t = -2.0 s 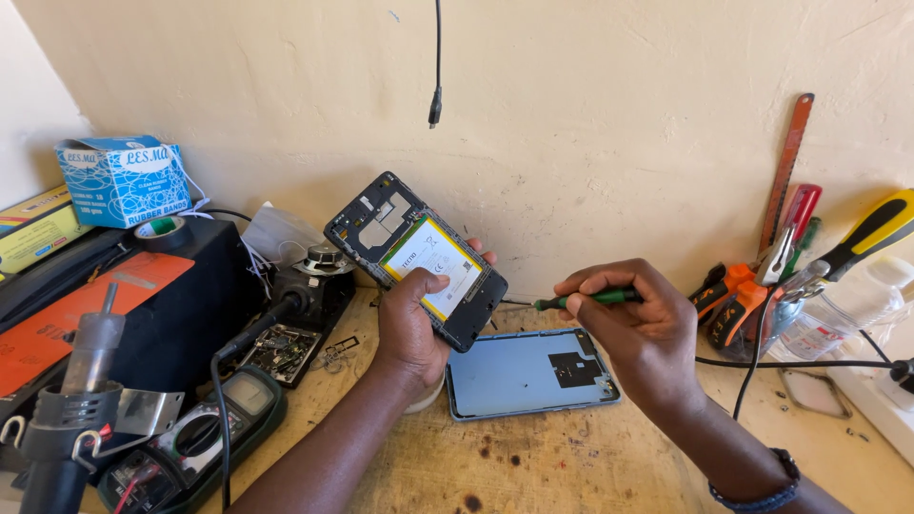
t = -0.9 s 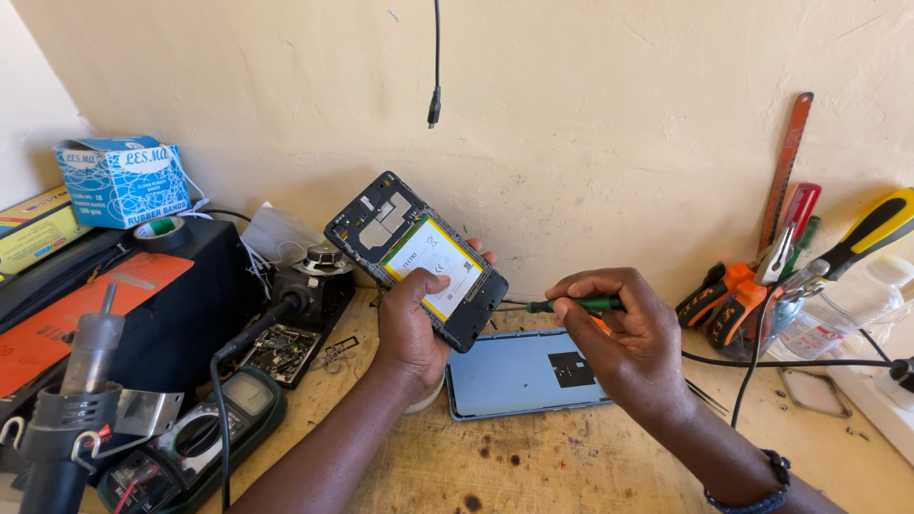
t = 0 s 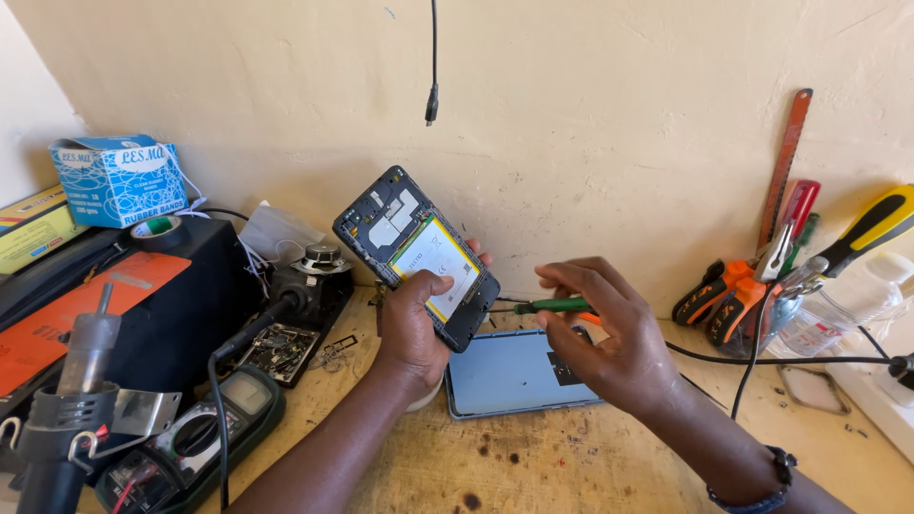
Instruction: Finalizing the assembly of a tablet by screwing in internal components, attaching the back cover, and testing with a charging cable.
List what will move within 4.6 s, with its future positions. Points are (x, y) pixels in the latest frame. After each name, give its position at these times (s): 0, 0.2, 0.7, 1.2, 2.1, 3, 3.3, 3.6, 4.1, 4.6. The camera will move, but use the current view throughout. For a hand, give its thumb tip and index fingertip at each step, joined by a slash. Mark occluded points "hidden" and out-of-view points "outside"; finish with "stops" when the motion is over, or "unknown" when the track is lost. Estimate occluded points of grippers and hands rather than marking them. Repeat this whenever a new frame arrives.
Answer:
small green screwdriver: (547, 306) (546, 309) (546, 309) (546, 306) (551, 305) (564, 339) (574, 300) (562, 307) (556, 313) (553, 314)
right hand: (542, 309)/(538, 272) (549, 294)/(544, 284) (547, 302)/(543, 279) (543, 313)/(540, 270) (551, 305)/(559, 284) (565, 333)/(561, 321) (569, 307)/(587, 292) (556, 317)/(571, 310) (554, 325)/(569, 325) (554, 328)/(567, 328)

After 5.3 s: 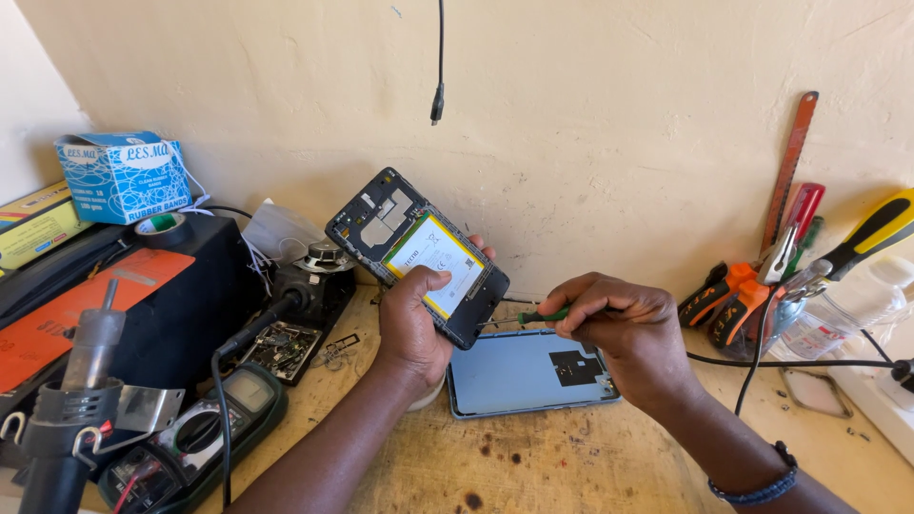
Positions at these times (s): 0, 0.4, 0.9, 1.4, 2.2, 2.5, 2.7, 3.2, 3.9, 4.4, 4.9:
black tablet: (418, 258) (417, 258) (422, 258) (427, 259) (427, 250) (429, 251) (427, 249) (446, 251) (471, 237) (471, 245) (474, 248)
small green screwdriver: (553, 316) (547, 315) hidden (526, 323) (531, 296) (531, 301) (532, 304) (565, 283) (675, 329) (663, 385) (675, 382)
left hand: (452, 272)/(446, 225) (452, 270)/(445, 225) (452, 283)/(458, 233) (464, 283)/(455, 233) (462, 266)/(453, 223) (465, 268)/(455, 226) (463, 266)/(452, 224) (478, 267)/(479, 225) (504, 255)/(521, 214) (510, 261)/(518, 221) (489, 271)/(513, 219)
right hand: (552, 326)/(563, 330) (545, 326)/(552, 321) (539, 333)/(531, 318) (540, 310)/(531, 296) (540, 305)/(533, 275) (540, 308)/(536, 273) (546, 295)/(545, 287) (578, 280)/(579, 275) (651, 351)/(640, 343) (632, 369)/(618, 355) (588, 427)/(563, 312)

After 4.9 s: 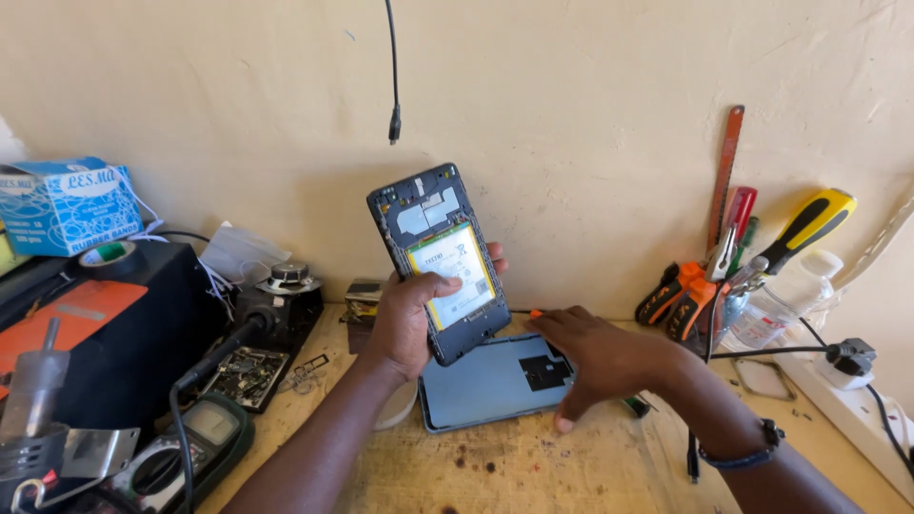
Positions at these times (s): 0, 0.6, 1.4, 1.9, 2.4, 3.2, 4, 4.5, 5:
black tablet: (438, 263) (447, 269) (496, 317) (498, 319) (498, 327) (494, 320) (503, 322) (512, 321) (496, 298)
light blue tablet back cover: (498, 383) (505, 372) (524, 327) (511, 322) (512, 331) (501, 320) (515, 321) (517, 321) (502, 296)
left hand: (454, 285)/(476, 232) (473, 269)/(476, 238) (490, 255)/(499, 263) (489, 275)/(541, 328) (481, 268)/(555, 306) (469, 260)/(538, 287) (466, 274)/(515, 281) (480, 277)/(521, 278) (473, 271)/(511, 267)
right hand: (559, 430)/(530, 319) (577, 402)/(543, 320) (550, 241)/(536, 254) (523, 230)/(526, 264) (525, 232)/(517, 285) (482, 308)/(496, 274) (500, 312)/(487, 263) (502, 310)/(491, 258) (485, 357)/(487, 257)

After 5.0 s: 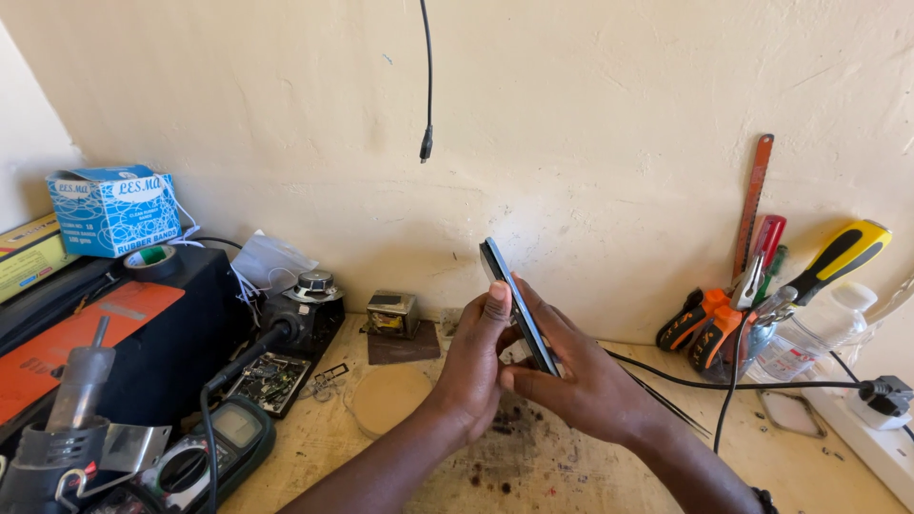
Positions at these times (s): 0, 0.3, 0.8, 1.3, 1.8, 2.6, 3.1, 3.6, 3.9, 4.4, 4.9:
black tablet: (517, 314) (516, 315) (523, 333) (513, 309) (509, 304) (494, 329) (493, 330) (484, 302) (500, 296) (516, 319) (509, 319)
light blue tablet back cover: (524, 313) (523, 313) (529, 333) (522, 309) (522, 302) (504, 304) (497, 304) (492, 276) (507, 270) (516, 290) (513, 293)
left hand: (496, 287)/(532, 285) (497, 286)/(524, 284) (488, 285)/(520, 286) (504, 289)/(517, 286) (513, 292)/(509, 292) (463, 258)/(477, 262) (456, 255)/(471, 264) (416, 237)/(420, 240) (444, 252)/(440, 246) (470, 274)/(462, 274) (480, 278)/(470, 278)
right hand: (505, 372)/(509, 274) (506, 367)/(507, 275) (518, 332)/(506, 277) (511, 348)/(517, 275) (525, 339)/(519, 288) (516, 342)/(508, 314) (514, 341)/(519, 333) (553, 314)/(546, 289) (573, 306)/(574, 281) (557, 310)/(552, 293) (543, 310)/(542, 299)

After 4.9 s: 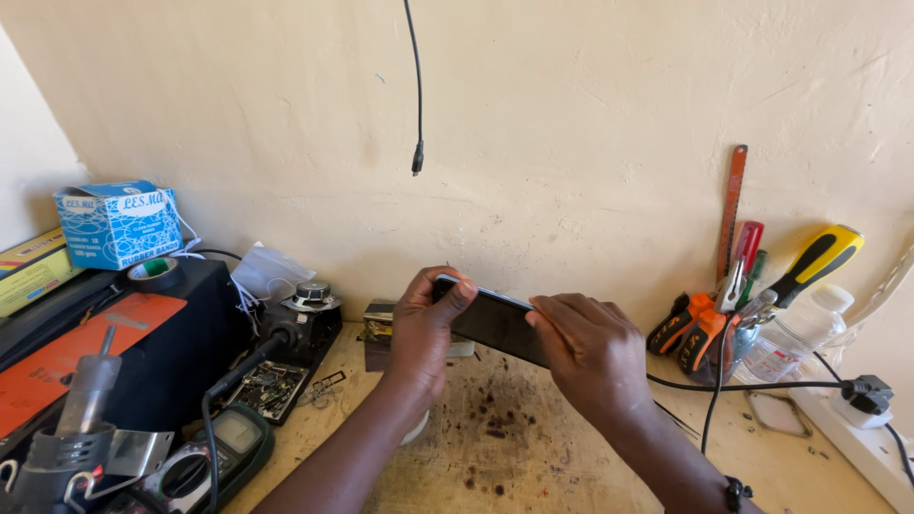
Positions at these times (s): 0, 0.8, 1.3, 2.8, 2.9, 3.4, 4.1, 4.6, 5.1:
black tablet: (501, 324) (504, 298) (530, 331) (518, 316) (518, 321) (529, 325) (541, 321) (490, 342) (462, 349)
light blue tablet back cover: (504, 298) (496, 236) (530, 302) (519, 287) (518, 290) (528, 287) (541, 288) (526, 360) (485, 345)
black charging cable: (717, 390) (717, 390) (717, 390) (717, 390) (717, 390) (717, 390) (717, 390) (717, 390) (695, 449)
left hand: (473, 285)/(463, 285) (461, 269)/(450, 302) (518, 314)/(534, 315) (476, 282)/(471, 267) (481, 287)/(475, 272) (515, 312)/(505, 276) (515, 307)/(515, 267) (472, 279)/(485, 277) (453, 271)/(434, 317)
right hand: (533, 314)/(532, 304) (555, 309)/(550, 285) (554, 315)/(548, 298) (560, 303)/(561, 295) (550, 307)/(548, 296) (555, 310)/(552, 289) (569, 307)/(572, 283) (644, 314)/(641, 326) (711, 412)/(701, 421)

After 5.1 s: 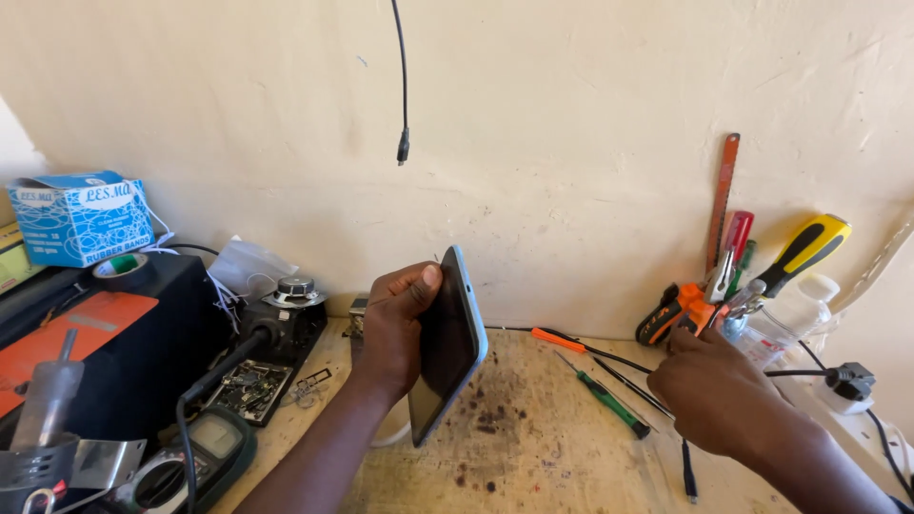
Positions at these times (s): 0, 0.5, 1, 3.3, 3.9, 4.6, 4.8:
black tablet: (450, 344) (432, 362) (443, 366) (453, 357) (456, 362) (451, 358) (447, 358)
light blue tablet back cover: (474, 340) (444, 365) (483, 364) (505, 356) (506, 363) (500, 356) (485, 359)
black charging cable: (687, 443) (652, 305) (690, 308) (906, 325) (875, 356) (539, 314) (719, 407)
left hand: (440, 264)/(421, 311) (423, 253)/(452, 328) (450, 275)/(450, 332) (466, 280)/(434, 330) (469, 287)/(438, 337) (459, 276)/(430, 329) (433, 273)/(433, 323)
right hand: (699, 402)/(690, 411) (515, 310)/(492, 290) (503, 338)/(490, 319) outside (808, 289)/(821, 304) (525, 337)/(507, 309) (524, 339)/(512, 316)

